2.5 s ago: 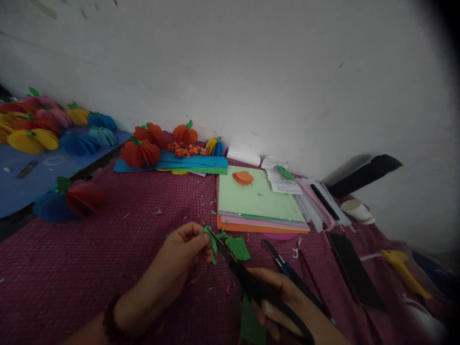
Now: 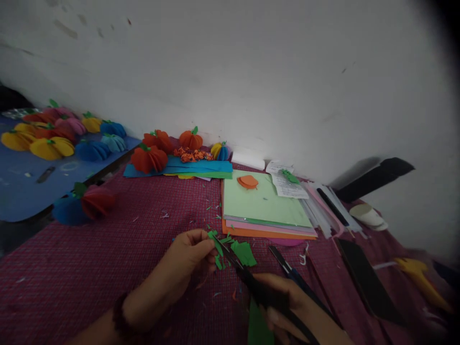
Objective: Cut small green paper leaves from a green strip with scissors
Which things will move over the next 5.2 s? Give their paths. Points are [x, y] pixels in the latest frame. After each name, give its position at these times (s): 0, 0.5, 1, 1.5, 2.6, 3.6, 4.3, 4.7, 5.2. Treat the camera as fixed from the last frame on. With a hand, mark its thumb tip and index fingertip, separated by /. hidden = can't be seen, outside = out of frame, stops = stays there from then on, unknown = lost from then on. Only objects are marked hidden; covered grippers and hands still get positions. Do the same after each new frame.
black-handled scissors: [249, 280] [251, 283] [250, 284] [249, 286] [268, 217] [268, 217] [268, 217] [268, 217] [272, 207]
small green paper leaf: [214, 238] [214, 236] [214, 237] [214, 237] [223, 255] [233, 268] [222, 254] [234, 218] [244, 190]
left hand: [220, 241]/[211, 251] [217, 238]/[212, 249] [217, 240]/[211, 255] [219, 242]/[211, 255] [227, 257]/[220, 255] [235, 265]/[232, 270] [229, 254]/[242, 244] [251, 246]/[266, 253] [242, 188]/[244, 194]
right hand: [266, 315]/[247, 284] [261, 323]/[243, 282] [257, 316]/[241, 279] [257, 325]/[240, 279] [272, 236]/[264, 230] [241, 274]/[245, 282] [266, 251]/[269, 253] [274, 244]/[267, 241] [269, 207]/[264, 201]

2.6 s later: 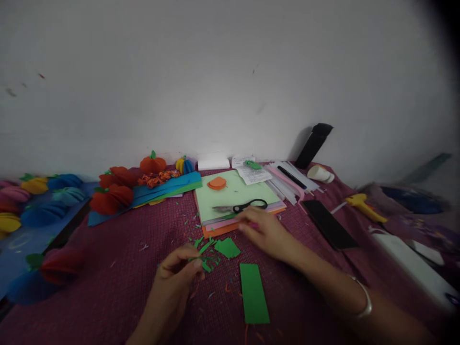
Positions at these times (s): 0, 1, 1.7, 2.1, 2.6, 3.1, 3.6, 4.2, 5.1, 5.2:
black-handled scissors: [239, 208] [239, 208] [239, 208] [239, 208] [243, 198] [258, 191] stops
small green paper leaf: [201, 259] [213, 264] [200, 258] [206, 223] [210, 196] [221, 201] stops
red pencil: [293, 242] [293, 242] [293, 242] [293, 242] [293, 242] [293, 242] [289, 203] [239, 190] [241, 192] [242, 193]
left hand: [202, 259]/[197, 260] [210, 262]/[210, 268] [207, 256]/[214, 242] [219, 240]/[232, 241] [209, 193]/[211, 198] [227, 210]/[225, 207] [221, 217]/[226, 208] stops
right hand: [239, 224]/[234, 222] [220, 268]/[223, 272] [235, 238]/[238, 239] [244, 230]/[238, 230] [239, 199]/[234, 195] [271, 197]/[267, 199] [291, 208]/[283, 207] [233, 189]/[231, 191] [234, 193]/[232, 196] [235, 194]/[232, 196]

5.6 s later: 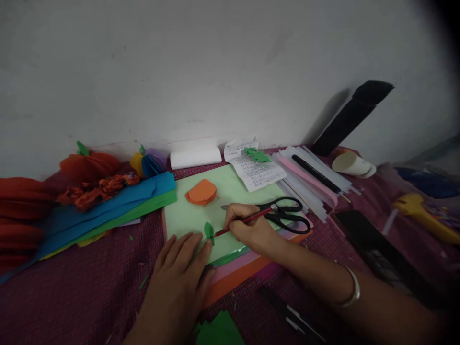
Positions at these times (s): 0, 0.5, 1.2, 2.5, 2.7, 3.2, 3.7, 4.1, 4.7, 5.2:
right hand: [233, 225]/[229, 232] [235, 223]/[230, 231] [235, 220]/[231, 227] [232, 222]/[229, 226] [232, 224]/[228, 229] [233, 221]/[231, 227] [229, 224]/[225, 228] [230, 211]/[225, 220] [231, 226]/[227, 232] [228, 228]/[225, 232]

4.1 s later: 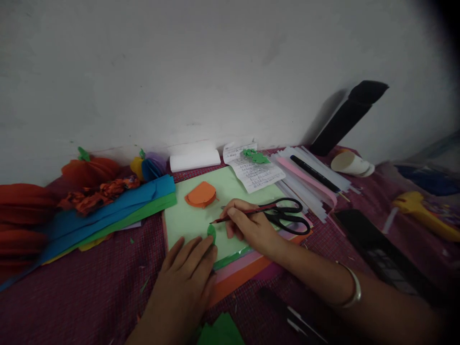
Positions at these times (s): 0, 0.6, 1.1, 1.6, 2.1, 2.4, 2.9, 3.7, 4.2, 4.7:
red pencil: [245, 213] [247, 221] [245, 223] [247, 221] [247, 224] [246, 223] [247, 222] [246, 223] [246, 223] [246, 207]
left hand: [209, 269]/[219, 251] [208, 268]/[219, 252] [207, 271]/[219, 251] [207, 269]/[219, 251] [206, 267]/[219, 252] [206, 268]/[219, 251] [206, 268]/[220, 251] [208, 269]/[220, 251] [207, 271]/[219, 251] [194, 257]/[200, 252]
right hand: [229, 213]/[224, 221] [231, 228]/[226, 234] [227, 230]/[225, 234] [233, 227]/[231, 234] [230, 231]/[228, 238] [231, 228]/[229, 234] [230, 227]/[230, 233] [229, 230]/[226, 235] [229, 231]/[228, 237] [231, 204]/[226, 209]

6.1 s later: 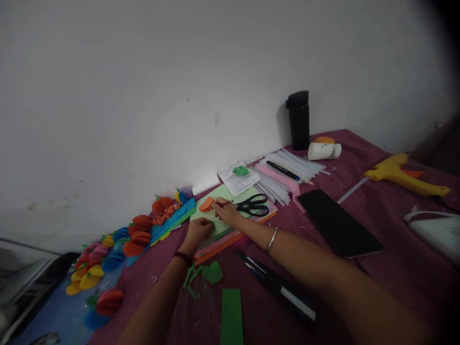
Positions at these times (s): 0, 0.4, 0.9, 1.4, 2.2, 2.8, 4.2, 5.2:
left hand: [215, 222]/[213, 219] [212, 228]/[216, 228] [216, 245]/[218, 232] stops
right hand: [210, 207]/[209, 204] [215, 208]/[213, 211] [217, 217]/[213, 218] stops

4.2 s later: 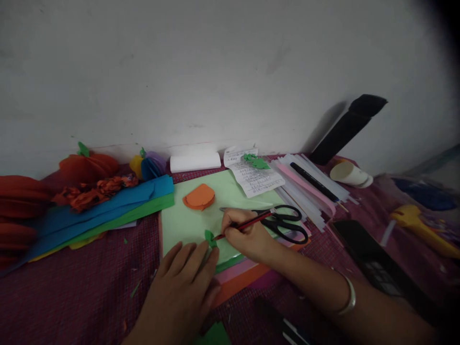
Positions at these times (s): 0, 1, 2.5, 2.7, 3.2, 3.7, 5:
red pencil: [244, 224] [245, 223] [244, 225] [246, 221] [244, 226] [247, 220] [253, 207]
left hand: [213, 277]/[219, 254] [213, 276]/[219, 255] [208, 277]/[216, 253] [208, 276]/[216, 252] [208, 277]/[216, 252] [208, 276]/[217, 252] [200, 246]/[210, 237]
right hand: [229, 231]/[228, 238] [229, 227]/[228, 233] [227, 231]/[225, 237] [230, 229]/[228, 235] [228, 232]/[225, 239] [231, 229]/[229, 235] [237, 212]/[237, 214]

